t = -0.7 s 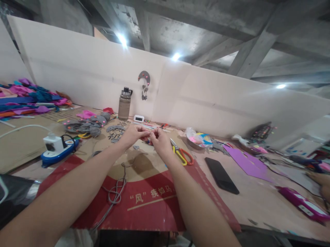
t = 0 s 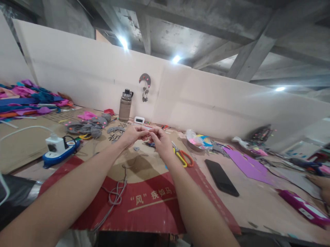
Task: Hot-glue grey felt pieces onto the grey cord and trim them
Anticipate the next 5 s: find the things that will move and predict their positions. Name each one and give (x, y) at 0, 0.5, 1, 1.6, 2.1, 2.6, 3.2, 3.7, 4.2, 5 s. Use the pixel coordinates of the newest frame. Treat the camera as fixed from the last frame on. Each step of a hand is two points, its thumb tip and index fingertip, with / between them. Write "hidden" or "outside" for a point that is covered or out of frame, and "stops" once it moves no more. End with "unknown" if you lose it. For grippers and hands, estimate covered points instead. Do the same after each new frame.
right hand: (152, 133)/(149, 132) (150, 138)/(149, 140) (153, 135)/(150, 134) (150, 138)/(151, 140) (153, 131)/(152, 135) (151, 132)/(151, 134) (149, 137)/(152, 139) (151, 134)/(153, 138) (153, 130)/(150, 134) (154, 131)/(155, 128)

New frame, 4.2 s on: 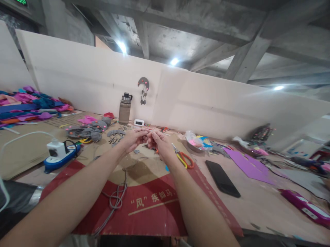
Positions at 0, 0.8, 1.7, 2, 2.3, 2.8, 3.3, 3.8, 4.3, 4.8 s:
left hand: (149, 132)/(151, 134) (149, 129)/(150, 132) (154, 133)/(155, 134) (152, 134)/(153, 136) (150, 131)/(150, 135) (154, 136)/(152, 136) (154, 137)/(151, 138) (153, 136)/(149, 140) (151, 129)/(151, 132) (154, 135)/(151, 136)
right hand: (152, 132)/(149, 136) (153, 134)/(154, 131) (155, 132)/(155, 131) (153, 133)/(153, 132) stops

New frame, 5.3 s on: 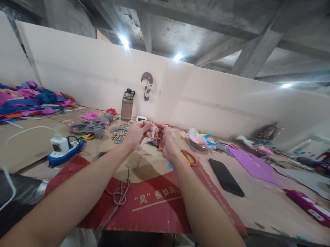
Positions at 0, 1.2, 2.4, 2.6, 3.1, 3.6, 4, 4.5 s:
small grey felt piece: (154, 126) (161, 129) (157, 130) stops
left hand: (154, 124)/(152, 129) (155, 124)/(162, 132) (156, 130)/(156, 129) (155, 129)/(155, 127) (158, 132)/(158, 132) (158, 131)/(156, 134) (158, 131)/(157, 130) (158, 131)/(154, 132)
right hand: (164, 125)/(155, 125) (163, 128)/(160, 129) (159, 130)/(159, 133) (159, 129)/(157, 130) (157, 130)/(156, 134) (158, 130)/(157, 134) (159, 129)/(156, 136) (156, 130)/(159, 135)

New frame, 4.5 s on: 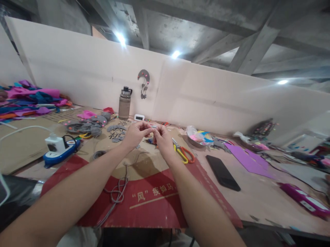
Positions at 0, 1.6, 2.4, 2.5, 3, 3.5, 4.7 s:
small grey felt piece: (154, 128) (152, 131) (151, 132) (151, 132) (151, 128) (151, 129) (145, 129)

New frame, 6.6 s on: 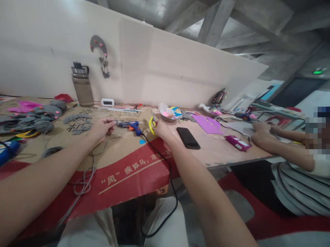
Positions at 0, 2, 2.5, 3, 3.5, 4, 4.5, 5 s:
yellow and red handled scissors: (153, 124) hidden (132, 121) (132, 124) stops
small grey felt piece: (115, 123) (122, 122) (117, 120) (111, 120) (113, 122) stops
small grey felt piece: (115, 123) (122, 122) (117, 120) (111, 120) (113, 122) stops
left hand: (117, 123)/(115, 122) (124, 122)/(124, 121) (116, 121)/(117, 119) (112, 119)/(111, 117) (114, 119)/(115, 119) (114, 120)/(116, 118) (115, 121)/(115, 118) (113, 121)/(112, 118)

